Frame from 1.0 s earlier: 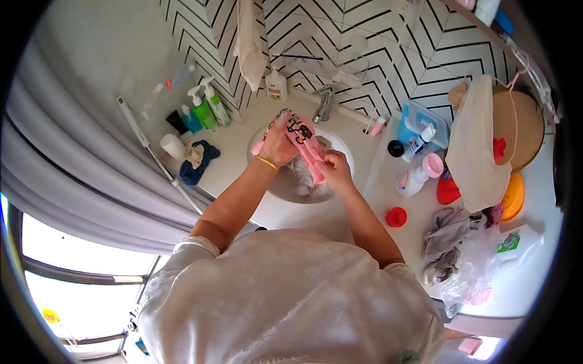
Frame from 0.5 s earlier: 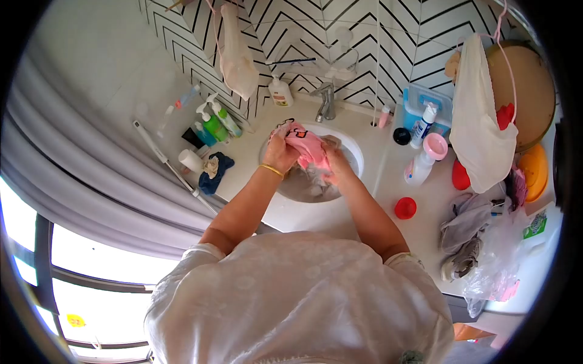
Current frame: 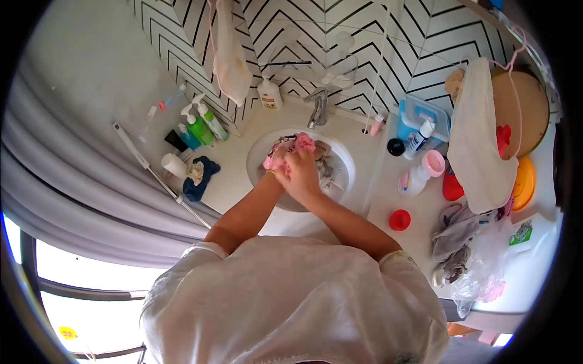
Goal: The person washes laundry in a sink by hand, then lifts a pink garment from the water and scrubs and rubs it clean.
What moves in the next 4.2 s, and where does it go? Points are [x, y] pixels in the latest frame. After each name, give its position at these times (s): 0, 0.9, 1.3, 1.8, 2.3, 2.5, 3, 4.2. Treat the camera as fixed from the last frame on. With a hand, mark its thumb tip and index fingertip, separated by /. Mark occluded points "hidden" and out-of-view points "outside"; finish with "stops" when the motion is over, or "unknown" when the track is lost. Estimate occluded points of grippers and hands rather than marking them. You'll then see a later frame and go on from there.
pink garment with black print: [290, 148] [282, 149] [286, 143] [305, 159] [306, 169] [292, 148] [299, 171] [308, 161]
left hand: [295, 151]/[304, 142] [305, 156]/[306, 144] [292, 142]/[303, 137] [291, 135]/[296, 138] [303, 144]/[311, 143] [294, 140]/[301, 141] [316, 168]/[314, 162] [305, 135]/[311, 138]
right hand: [293, 152]/[299, 148] [296, 138]/[298, 141] [296, 143]/[300, 145] [319, 142]/[307, 144] [307, 131]/[311, 136] [290, 140]/[296, 141] [316, 150]/[299, 158] [327, 148]/[310, 154]

